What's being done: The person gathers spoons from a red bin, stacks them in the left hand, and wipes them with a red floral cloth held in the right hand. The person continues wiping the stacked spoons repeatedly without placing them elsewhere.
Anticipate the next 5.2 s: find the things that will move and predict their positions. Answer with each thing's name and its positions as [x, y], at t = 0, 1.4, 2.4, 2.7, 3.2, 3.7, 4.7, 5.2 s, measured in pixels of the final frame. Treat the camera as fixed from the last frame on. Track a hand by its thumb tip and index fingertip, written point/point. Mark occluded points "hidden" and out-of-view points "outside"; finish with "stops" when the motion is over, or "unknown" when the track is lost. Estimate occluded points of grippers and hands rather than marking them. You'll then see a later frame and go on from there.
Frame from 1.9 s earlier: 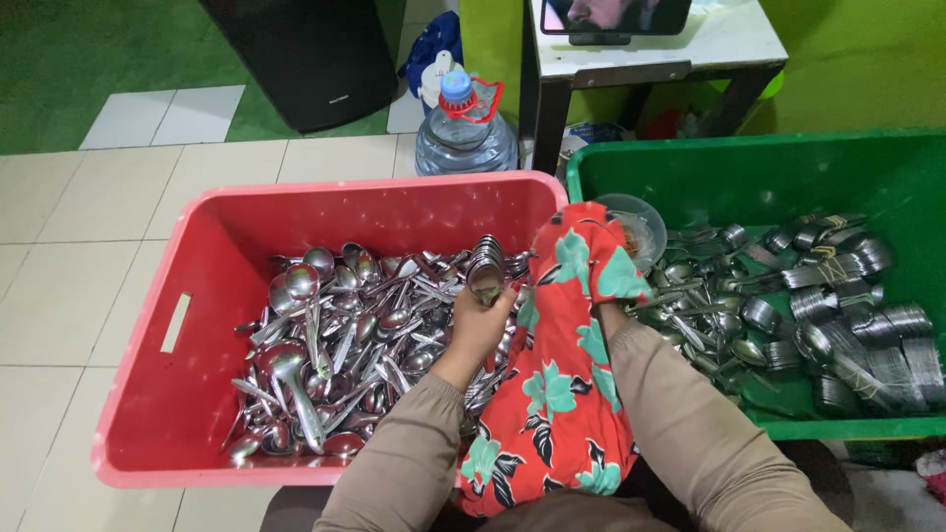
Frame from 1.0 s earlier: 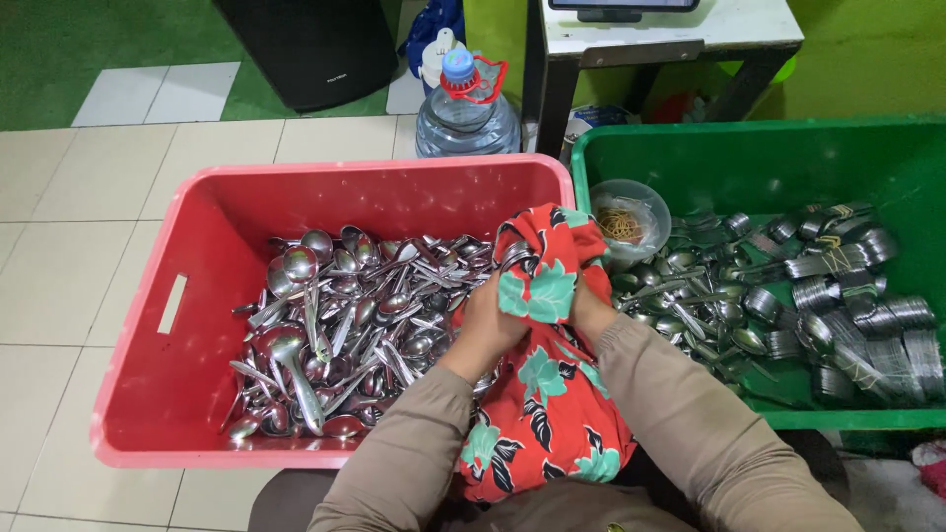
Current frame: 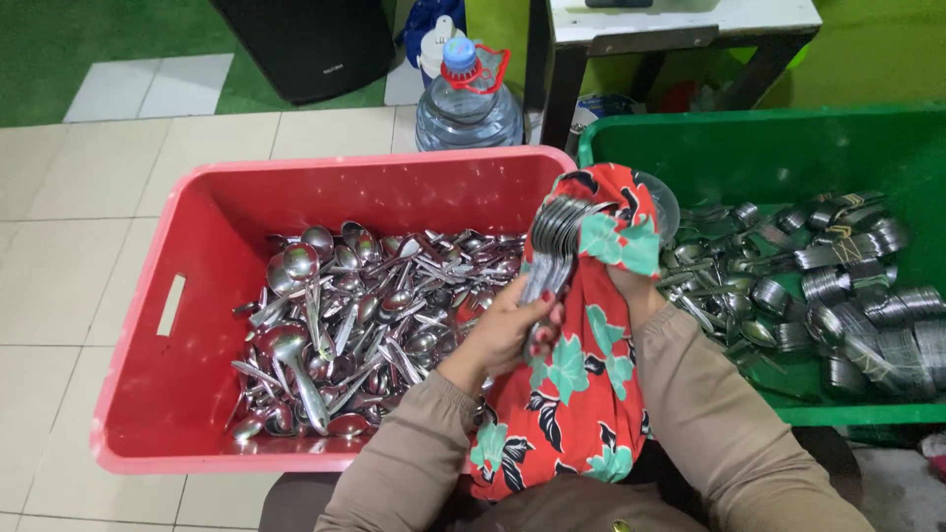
stack of metal spoons: [548, 269] [519, 257] [511, 254] [504, 253] [492, 247] [487, 247] [526, 259] [508, 253]
metal spoon: hidden [568, 260] [559, 254] [558, 242] [556, 242] [585, 220] hidden hidden
left hand: [554, 293]/[553, 289] [550, 294]/[531, 286] [545, 283]/[527, 282] [542, 282]/[523, 280] [531, 275]/[512, 274] [527, 281]/[504, 274] [535, 296]/[536, 288] [540, 294]/[524, 283]
right hand: [600, 207]/[592, 185] [583, 207]/[593, 185] [565, 226]/[577, 209] [548, 239]/[566, 213] [536, 251]/[543, 254] [584, 225]/[571, 229] [565, 226]/[563, 191] [606, 218]/[576, 204]

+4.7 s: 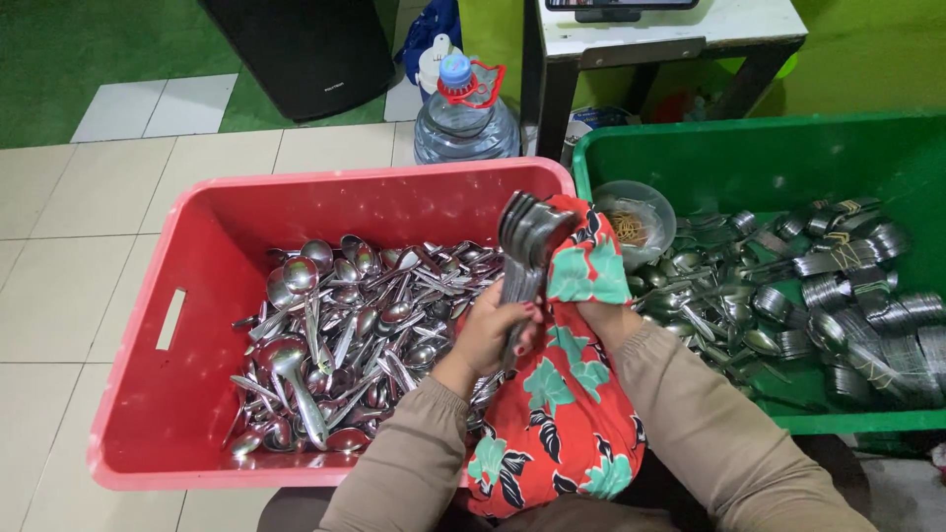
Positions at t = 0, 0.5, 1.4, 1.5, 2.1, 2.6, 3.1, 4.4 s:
stack of metal spoons: [523, 269] [506, 264] [500, 265] [496, 262] [496, 259] [493, 259] [490, 261] [506, 266]
metal spoon: hidden hidden [556, 265] [555, 261] [550, 255] [558, 249] [586, 235] hidden
left hand: [532, 306]/[533, 298] [537, 304]/[522, 293] [536, 299]/[518, 288] [534, 298]/[516, 287] [534, 292]/[518, 286] [524, 280]/[511, 284] [531, 292]/[510, 293] [537, 304]/[524, 296]
right hand: [562, 237]/[560, 201] [604, 228]/[574, 214] [579, 231]/[583, 211] [603, 214]/[585, 209] [537, 253]/[546, 243] [545, 258]/[550, 244] [600, 221]/[599, 206] [576, 232]/[571, 226]

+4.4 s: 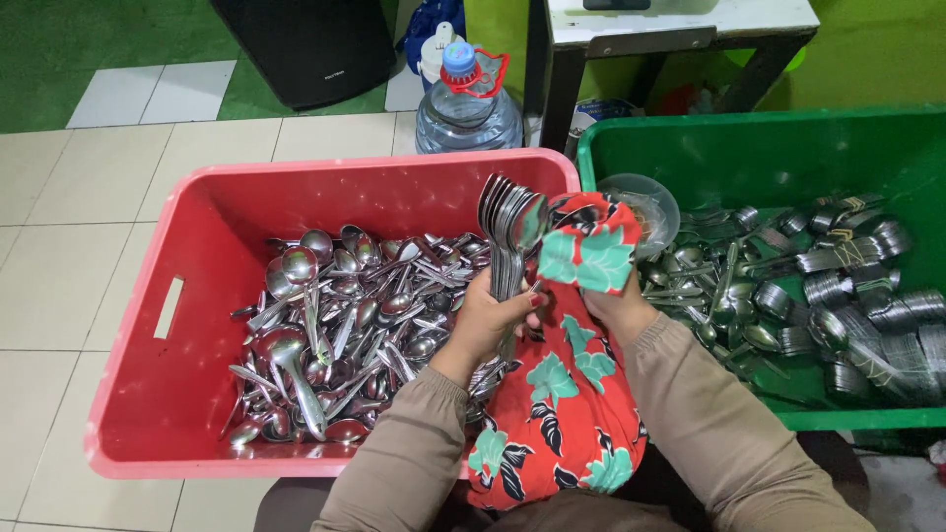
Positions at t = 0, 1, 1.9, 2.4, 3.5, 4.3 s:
stack of metal spoons: [507, 257] [502, 255] [494, 255] [485, 252] [508, 256] [493, 251]
metal spoon: [553, 247] [561, 251] [556, 242] [580, 229] hidden hidden
left hand: [538, 295]/[525, 287] [533, 287]/[520, 285] [525, 278]/[513, 283] [521, 268]/[506, 277] [524, 283]/[520, 285] [513, 276]/[507, 277]
right hand: [577, 224]/[572, 217] [602, 209]/[601, 193] [546, 240]/[546, 244] [536, 240]/[547, 227] [599, 225]/[603, 211] [641, 220]/[601, 200]

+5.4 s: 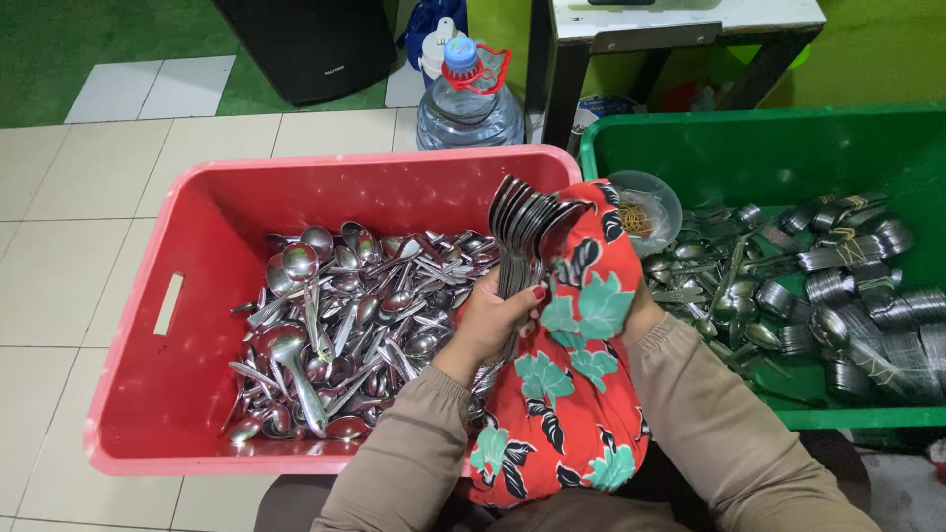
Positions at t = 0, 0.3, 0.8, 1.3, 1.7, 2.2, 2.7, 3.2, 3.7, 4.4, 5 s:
red floral cloth: [569, 352] [564, 351] [561, 362] [571, 354] [566, 355] [570, 355] [566, 354] [559, 365] [561, 359] [557, 366] [562, 361]
stack of metal spoons: [519, 259] [508, 254] [513, 257] [514, 255] [500, 252] [499, 251] [497, 252] [490, 253] [490, 249] [486, 250] [506, 250]
metal spoon: hidden hidden hidden [562, 265] [560, 262] [558, 257] [556, 253] [566, 241] [599, 221] [646, 213] hidden
left hand: [541, 289]/[533, 288] [533, 283]/[524, 280] [548, 301]/[533, 291] [548, 286]/[531, 288] [533, 277]/[518, 283] [537, 277]/[519, 282] [533, 273]/[517, 282] [528, 272]/[514, 274] [523, 271]/[511, 274] [514, 268]/[510, 264] [535, 290]/[530, 284]
right hand: [595, 217]/[572, 200] [603, 216]/[571, 207] [547, 246]/[576, 205] [627, 211]/[630, 209] [589, 219]/[597, 208] [615, 204]/[609, 212] [608, 210]/[593, 204] [569, 231]/[564, 235] [583, 220]/[581, 230] [563, 240]/[555, 235] [597, 222]/[581, 215]

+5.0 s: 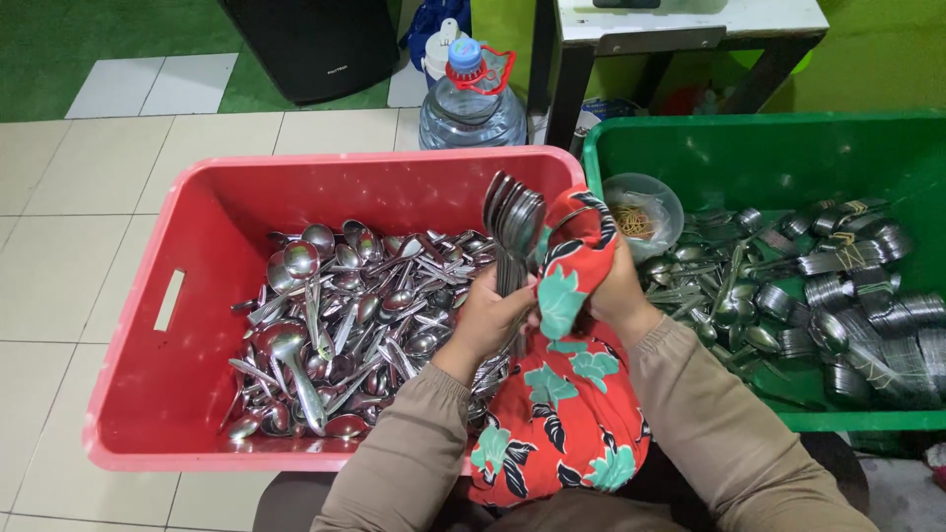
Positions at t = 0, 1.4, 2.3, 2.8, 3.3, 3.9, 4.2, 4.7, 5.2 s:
stack of metal spoons: [511, 251] [506, 256] [499, 254] [493, 255] [490, 250] [490, 251] [489, 249] [515, 257] [516, 259]
metal spoon: hidden hidden [558, 261] [563, 243] [583, 225] [614, 227] [681, 209] hidden hidden
left hand: [540, 291]/[535, 286] [541, 281]/[528, 285] [536, 276]/[523, 278] [531, 273]/[519, 276] [521, 268]/[514, 267] [532, 263]/[516, 267] [510, 263]/[511, 270] [539, 285]/[535, 284] [543, 286]/[537, 288]
right hand: [602, 225]/[587, 218] [609, 216]/[593, 211] [598, 229]/[589, 245] [575, 240]/[573, 248] [586, 233]/[575, 243] [557, 246]/[543, 253] [602, 219]/[593, 219] [599, 229]/[584, 222] [603, 217]/[589, 229]

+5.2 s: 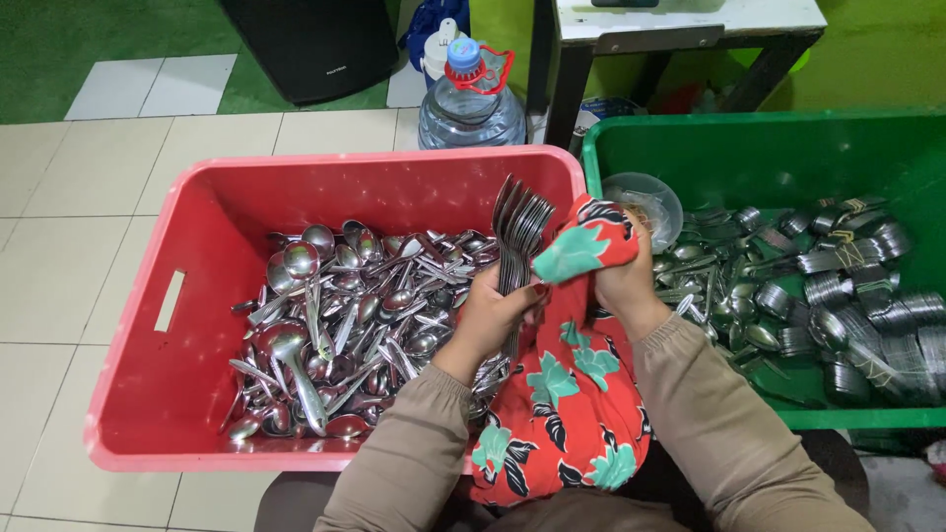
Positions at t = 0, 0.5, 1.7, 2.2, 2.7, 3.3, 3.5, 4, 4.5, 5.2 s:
stack of metal spoons: [514, 257] [502, 254] [492, 253] [490, 251] [505, 254] [559, 277] [557, 257] [532, 233] [524, 235] [519, 234]
metal spoon: hidden [554, 250] [592, 222] [612, 226] hidden hidden hidden hidden hidden hidden
left hand: [542, 285]/[535, 287] [535, 278]/[531, 279] [532, 277]/[522, 277] [522, 263]/[515, 268] [523, 265]/[535, 275] [553, 308]/[562, 316] [547, 291]/[554, 294] [536, 274]/[528, 279] stops
right hand: [600, 215]/[587, 227] [573, 237]/[588, 249] [591, 218]/[598, 239] [573, 238]/[565, 253] [629, 202]/[597, 205] [654, 236]/[629, 242] [656, 241]/[631, 248] [630, 207]/[602, 219] [610, 220]/[599, 218] [592, 220]/[577, 231]

